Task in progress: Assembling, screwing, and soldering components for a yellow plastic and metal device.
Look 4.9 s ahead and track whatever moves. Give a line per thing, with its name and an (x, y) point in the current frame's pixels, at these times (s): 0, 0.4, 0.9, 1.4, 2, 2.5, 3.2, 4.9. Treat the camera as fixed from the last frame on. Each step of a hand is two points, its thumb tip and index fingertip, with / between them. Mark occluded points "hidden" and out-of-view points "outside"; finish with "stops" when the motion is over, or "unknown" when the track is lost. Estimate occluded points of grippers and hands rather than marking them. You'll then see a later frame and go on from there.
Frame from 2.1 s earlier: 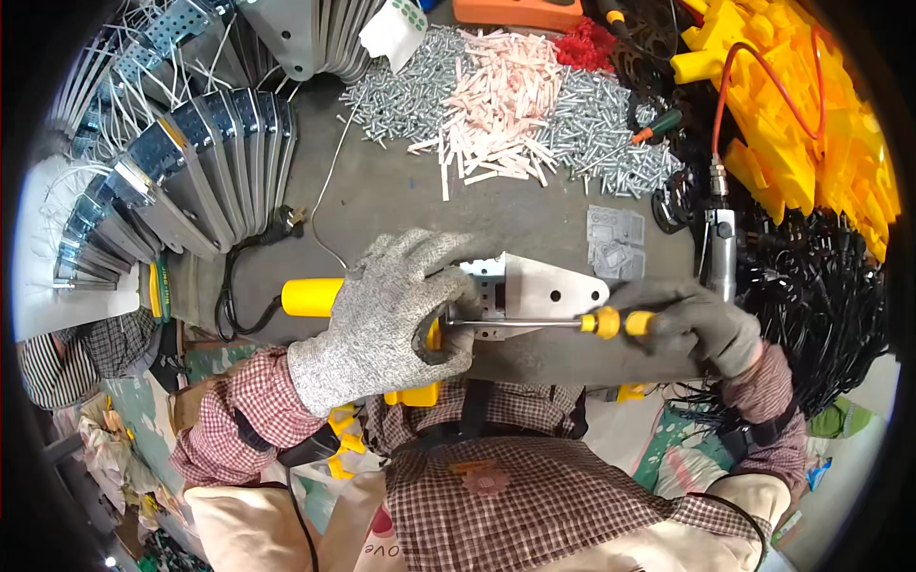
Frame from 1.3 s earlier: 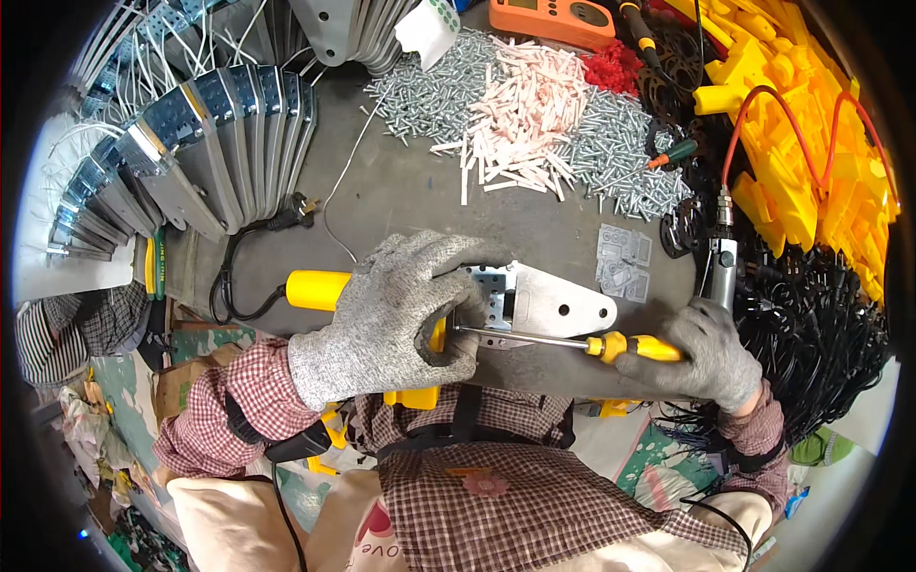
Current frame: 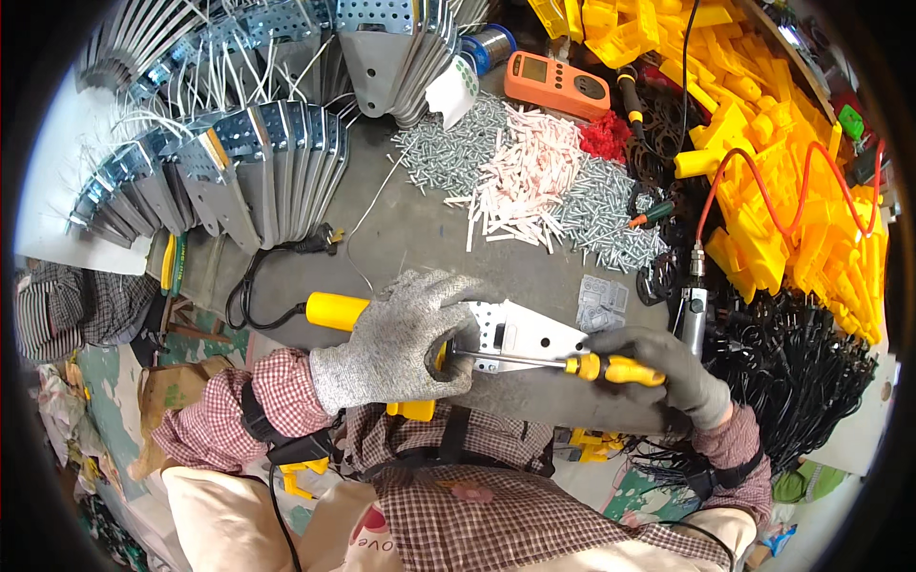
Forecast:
assembled yellow device with metal plate and power cord: (444, 327) (442, 329) (445, 328) (449, 326) (447, 346) (467, 340) (398, 407) (453, 290)
yellow-handled screwdriver: (575, 365) (574, 367) (575, 370) (567, 359) outside outside outside outside
white sheet of green stickers: (452, 90) (452, 90) (452, 90) (452, 90) (452, 90) (452, 90) (452, 90) (539, 76)
left hand: (455, 359)/(457, 345) (460, 363)/(463, 347) (459, 362)/(464, 345) (472, 365)/(467, 341) (445, 418)/(474, 385) (379, 398)/(418, 374) (278, 419)/(336, 359) (509, 149)/(505, 136)
right hand: (630, 366)/(601, 339) (625, 375)/(585, 345) (614, 397)/(584, 354) (616, 354)/(588, 353) outside outside (358, 237)/(354, 211) (584, 115)/(595, 84)

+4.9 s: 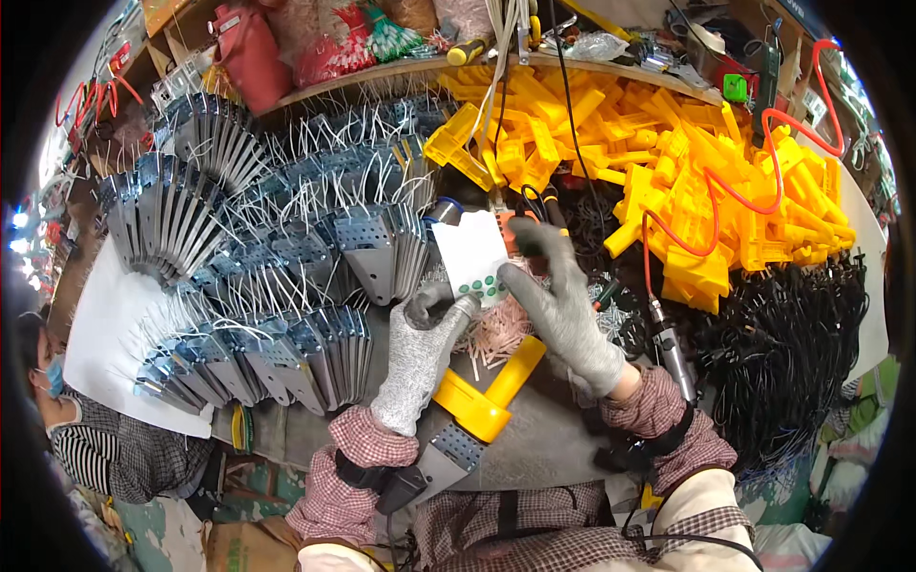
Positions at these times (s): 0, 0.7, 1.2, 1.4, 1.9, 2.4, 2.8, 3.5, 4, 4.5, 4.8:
assembled yellow device with metal plate and power cord: (472, 412) (472, 412) (472, 412) (472, 412) (472, 412) (472, 412) (464, 410) (473, 358) outside hidden hidden
white sheet of green stickers: (472, 257) (452, 248) (436, 257) (436, 258) (433, 267) (460, 275) stops
left hand: (474, 306)/(469, 296) (451, 274)/(448, 268) (444, 298)/(442, 284) (445, 297)/(443, 286) (441, 297)/(439, 284) (429, 322)/(413, 287) (459, 492)/(457, 447) (515, 375)/(505, 339) outside (279, 363)/(262, 327) (428, 414)/(451, 376)
right hand: (507, 271)/(508, 244) (470, 264)/(477, 257) (457, 290)/(461, 276) (462, 289)/(467, 275) (454, 292)/(456, 275) (465, 302)/(473, 289) (483, 351)/(455, 336) (526, 190)/(524, 176) (469, 525)/(449, 501) (473, 514)/(459, 492) (591, 361)/(589, 352)

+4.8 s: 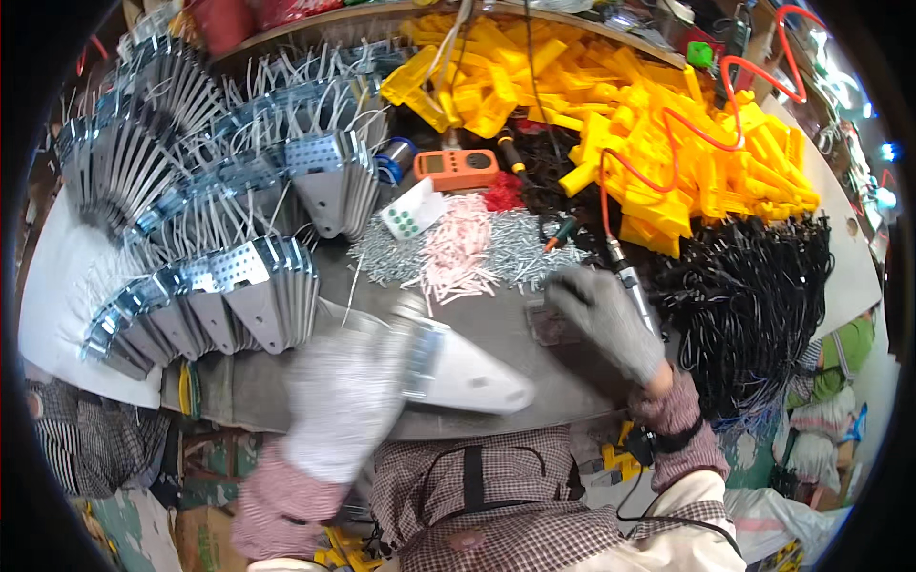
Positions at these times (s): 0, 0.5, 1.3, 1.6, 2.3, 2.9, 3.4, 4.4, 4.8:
perforated metal heating plate: (461, 372) (487, 359) (505, 344) (505, 352) (507, 375) (511, 350) (501, 374) (512, 372) (510, 371)
black gasket: hidden (544, 185) (395, 370) (389, 392) (442, 388) hidden hidden hidden hidden
yellow plastic housing half: hidden hidden hidden hidden hidden (486, 440) (425, 395) (420, 395) (420, 404)
left hand: (379, 348)/(404, 301) (482, 401)/(443, 312) (431, 404)/(435, 330) (424, 415)/(408, 343) (469, 421)/(464, 342) (485, 433)/(468, 349) (435, 443)/(450, 364) (432, 453)/(464, 384) (435, 461)/(463, 396)
right hand: (554, 293)/(551, 285) (541, 201)/(549, 189) (446, 403)/(425, 366) (435, 390)/(423, 361) (655, 229)/(660, 204) (546, 438)/(521, 381) (542, 279)/(547, 264) (541, 270)/(548, 255) (519, 285)/(513, 273)

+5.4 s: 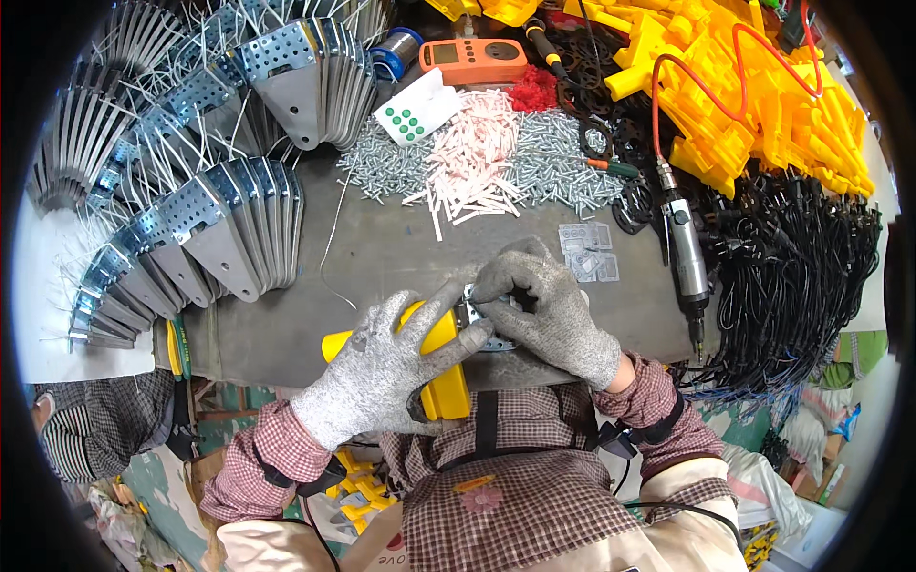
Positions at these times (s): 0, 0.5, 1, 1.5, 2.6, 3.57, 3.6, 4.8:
perforated metal heating plate: (494, 317) (493, 321) (496, 322) (517, 310) (515, 300) (530, 307) (527, 306) (519, 312)
yellow plastic housing half: (426, 355) (431, 351) (433, 350) (433, 357) (443, 362) stops
silver pneumatic screwdriver with red hose: (686, 250) (686, 250) (686, 250) (686, 250) (686, 250) (681, 241) (673, 236) (614, 248)
left hand: (450, 421)/(478, 333) (444, 415)/(481, 330) (447, 417)/(484, 327) (450, 429)/(486, 330) (465, 427)/(480, 312) (480, 412)/(495, 331) (479, 411)/(494, 331) (470, 420)/(493, 337)
right hand: (491, 309)/(489, 296) (488, 322)/(486, 306) (491, 317)/(487, 305) (480, 312)/(475, 282) (505, 354)/(496, 343) (671, 262)/(693, 219) (667, 263)/(687, 217) (634, 219)/(624, 205)

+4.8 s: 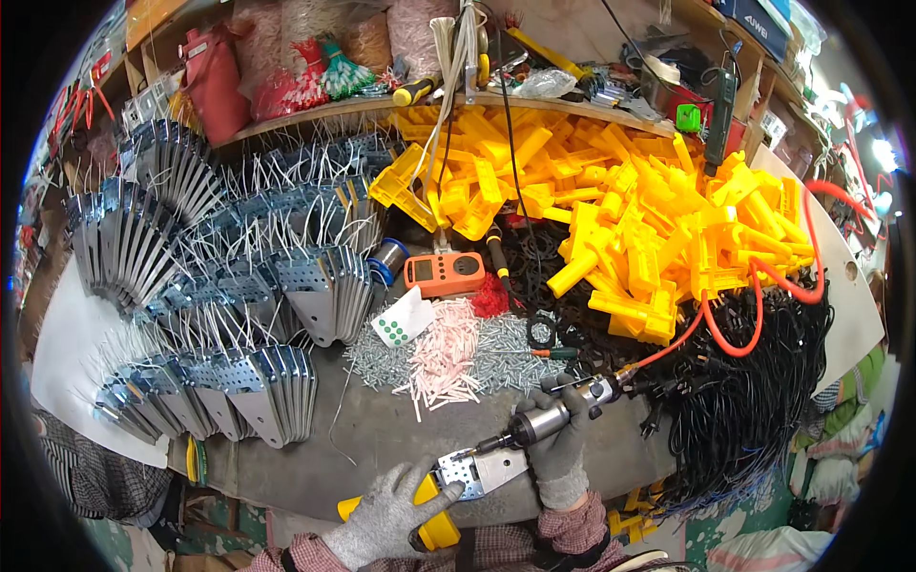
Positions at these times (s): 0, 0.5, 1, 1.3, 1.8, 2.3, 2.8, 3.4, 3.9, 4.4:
perforated metal heating plate: (482, 469) (489, 467) (484, 470) (485, 471) (482, 465) (482, 460) (481, 461) (482, 459) (480, 461) (543, 452)
yellow plastic housing half: (422, 508) (426, 505) (422, 509) (423, 507) (425, 507) (426, 510) (426, 511) (427, 508) (428, 514) (482, 520)
silver pneumatic screwdriver with red hose: (555, 415) (552, 413) (535, 420) (533, 421) (537, 430) (550, 442) (548, 442) (550, 441) (545, 450) (613, 420)
left hand: (446, 549)/(461, 488) (445, 556)/(463, 489) (444, 555)/(462, 489) (446, 554)/(463, 490) (447, 549)/(449, 473) (446, 553)/(445, 475) (446, 554)/(444, 474) (455, 551)/(450, 470) (454, 555)/(444, 478) (523, 488)/(503, 456)
right hand: (571, 390)/(564, 379) (572, 388)/(558, 380) (567, 388)/(557, 375) (565, 388)/(557, 376) (575, 399)/(565, 382) (587, 409)/(579, 390) (582, 411)/(574, 391) (582, 409)/(576, 391) (579, 418)/(570, 399) (657, 384)/(623, 373)

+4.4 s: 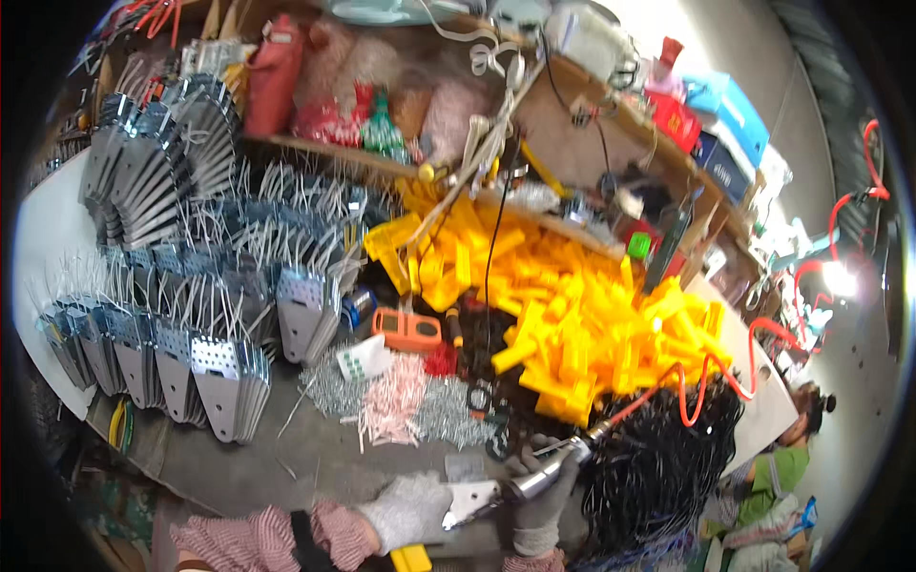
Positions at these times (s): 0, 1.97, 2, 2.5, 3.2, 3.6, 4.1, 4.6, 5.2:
perforated metal heating plate: (472, 500) (339, 484) (342, 485) (344, 484) (352, 474) (351, 482) (353, 485) (349, 487) (356, 496)
yellow plastic housing half: (409, 555) (407, 504) (408, 504) (416, 503) (415, 501) (415, 502) (414, 500) (409, 502) (416, 508)
left hand: (452, 530)/(434, 501) (336, 474)/(328, 474) (340, 475)/(331, 473) (347, 477)/(339, 475) (345, 476)/(342, 473) (351, 484)/(351, 480) (357, 491)/(354, 484) (372, 522)/(371, 463) (374, 501)/(378, 459)
right hand: (580, 451)/(551, 441) outside outside outside (498, 499)/(502, 498) (501, 525)/(502, 516) outside outside outside

